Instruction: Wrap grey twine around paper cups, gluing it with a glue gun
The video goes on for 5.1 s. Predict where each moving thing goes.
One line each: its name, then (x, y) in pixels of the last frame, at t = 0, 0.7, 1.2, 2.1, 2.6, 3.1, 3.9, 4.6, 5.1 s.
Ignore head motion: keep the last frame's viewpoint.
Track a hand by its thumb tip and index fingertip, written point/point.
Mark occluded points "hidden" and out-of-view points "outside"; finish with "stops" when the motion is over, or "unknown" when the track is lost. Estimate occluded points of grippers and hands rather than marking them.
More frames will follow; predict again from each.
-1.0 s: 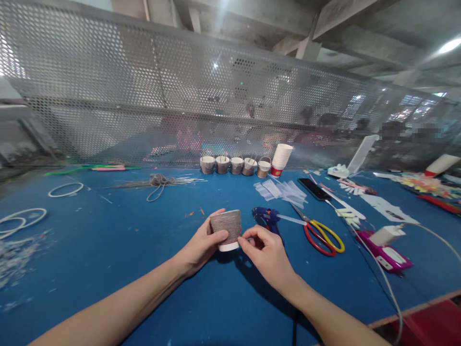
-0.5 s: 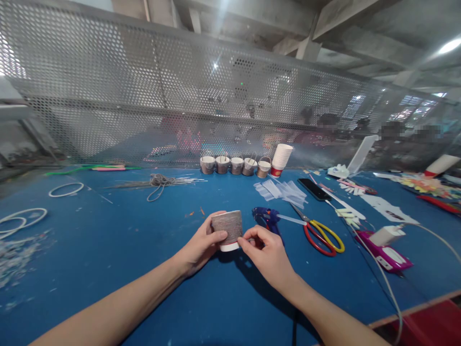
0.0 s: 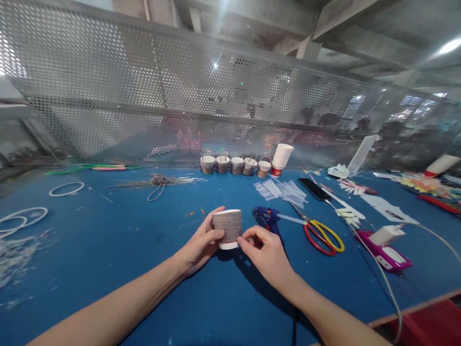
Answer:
twine-wrapped paper cup: (227, 229) (225, 230) (225, 230) (226, 228) (227, 224) (224, 220) (218, 212) (224, 210) (223, 208)
blue hot glue gun: (267, 217) (267, 217) (267, 217) (267, 217) (267, 217) (267, 217) (271, 226) (264, 236) (259, 239)
left hand: (227, 231)/(225, 209) (230, 230)/(224, 210) (228, 232)/(225, 213) (232, 232)/(225, 210) (233, 237)/(221, 204) (230, 234)/(217, 205) (226, 223)/(211, 202) (232, 223)/(217, 196) (230, 222)/(214, 196)
right hand: (241, 239)/(244, 246) (242, 239)/(243, 249) (241, 239)/(243, 248) (241, 239)/(240, 246) (244, 236)/(243, 245) (256, 339)/(251, 339) (262, 232)/(262, 242) (253, 239)/(258, 249) (249, 241)/(255, 250)

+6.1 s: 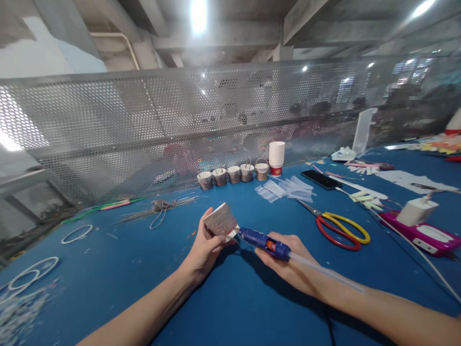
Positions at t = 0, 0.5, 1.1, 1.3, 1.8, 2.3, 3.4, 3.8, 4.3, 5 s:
twine-wrapped paper cup: (221, 222) (220, 223) (220, 224) (220, 224) (219, 224) (219, 225) (227, 235) (229, 237) stops
blue hot glue gun: (267, 245) (268, 241) (268, 241) (269, 240) (266, 243) (268, 226) stops
left hand: (230, 237)/(214, 209) (228, 239)/(214, 208) (224, 242)/(214, 207) (224, 242)/(213, 207) (223, 244)/(212, 207) (223, 242)/(210, 207) (235, 253)/(221, 221) (235, 257)/(224, 221) (241, 257)/(224, 223) (235, 255)/(225, 219)
right hand: (259, 249)/(270, 260) (261, 246)/(272, 258) (260, 249)/(276, 259) (260, 248)/(278, 259) (259, 250)/(280, 262) (262, 228)/(268, 237) (244, 246)/(247, 256) (250, 248)/(250, 257) (250, 253)/(251, 260) (250, 253)/(250, 260)

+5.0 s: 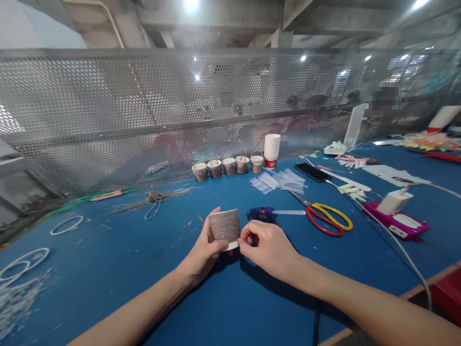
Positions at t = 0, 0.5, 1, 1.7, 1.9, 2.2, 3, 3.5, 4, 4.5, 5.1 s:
twine-wrapped paper cup: (225, 229) (225, 226) (225, 228) (223, 229) (223, 226) (224, 225) (223, 222) (222, 222) (219, 219) stops
blue hot glue gun: (261, 214) (261, 214) (261, 214) (261, 214) (261, 214) (261, 214) (261, 214) (261, 214) (264, 217) (260, 242) (261, 241)
left hand: (231, 242)/(221, 209) (229, 239)/(218, 208) (234, 237)/(222, 213) (230, 242)/(222, 209) (228, 237)/(222, 208) (228, 236)/(220, 207) (229, 238)/(213, 204) (228, 230)/(212, 205) (229, 234)/(210, 205) stops
right hand: (244, 241)/(244, 247) (238, 243)/(241, 246) (236, 243)/(241, 249) (240, 242)/(243, 251) (239, 241)/(244, 249) (238, 242)/(242, 248) (234, 266)/(236, 276) (277, 229)/(287, 235) (261, 222)/(263, 227) (258, 249)/(264, 255) (258, 248)/(264, 255)

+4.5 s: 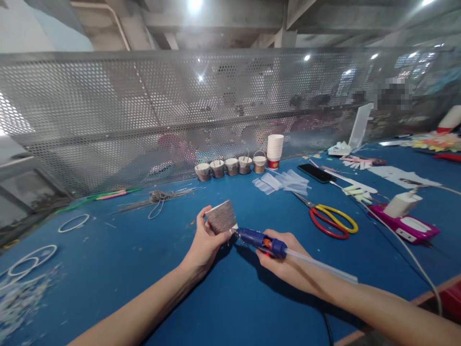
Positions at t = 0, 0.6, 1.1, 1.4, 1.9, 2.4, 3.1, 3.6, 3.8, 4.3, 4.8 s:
blue hot glue gun: (263, 243) (264, 242) (265, 242) (262, 246) (263, 247) (265, 246) (271, 238) (271, 237) (272, 234) (273, 234) (273, 216)
left hand: (233, 231)/(211, 208) (233, 232)/(211, 208) (233, 232)/(211, 207) (233, 234)/(212, 206) (233, 234)/(211, 206) (232, 235)/(213, 205) (229, 237)/(215, 203) (223, 241)/(217, 203) (222, 242)/(218, 203) (221, 241)/(224, 206) (223, 234)/(216, 203)
right hand: (261, 250)/(266, 256) (261, 249)/(267, 256) (262, 249)/(269, 257) (261, 253)/(268, 260) (261, 254)/(267, 261) (264, 252)/(271, 260) (267, 246)/(280, 255) (266, 249)/(283, 255) (267, 248)/(285, 257) (268, 247)/(285, 259) (266, 223)/(272, 235)

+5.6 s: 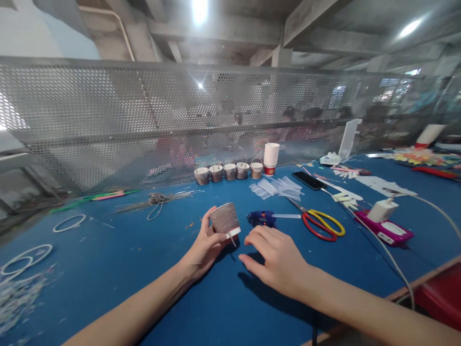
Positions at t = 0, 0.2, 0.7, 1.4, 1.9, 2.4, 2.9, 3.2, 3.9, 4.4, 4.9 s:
twine-wrapped paper cup: (225, 221) (224, 221) (225, 223) (226, 225) (226, 226) (228, 226) (229, 227) (226, 224) (223, 223) (220, 221) (216, 219)
blue hot glue gun: (262, 219) (262, 219) (262, 219) (262, 219) (262, 219) (262, 219) (262, 219) (262, 219) (262, 219) (261, 218) (259, 246)
left hand: (230, 235)/(217, 208) (230, 235)/(216, 210) (232, 237)/(218, 210) (232, 240)/(219, 211) (231, 239)/(219, 210) (230, 237)/(221, 209) (224, 236)/(225, 211) (220, 233)/(225, 211) (224, 228)/(222, 213) (225, 228)/(210, 206) (224, 226)/(205, 206)
right hand: (244, 251)/(247, 249) (233, 240)/(238, 241) (241, 232)/(240, 241) (241, 236)/(245, 245) (243, 237)/(245, 246) (242, 237)/(245, 245) (242, 239)/(243, 245) (244, 238)/(243, 244) (266, 245)/(270, 257) (258, 223)/(263, 230) (254, 250)/(262, 257)

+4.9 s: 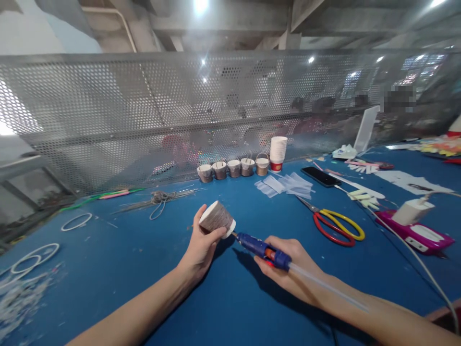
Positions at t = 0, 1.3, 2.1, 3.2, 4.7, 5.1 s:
left hand: (227, 228)/(207, 205) (229, 227)/(214, 211) stops

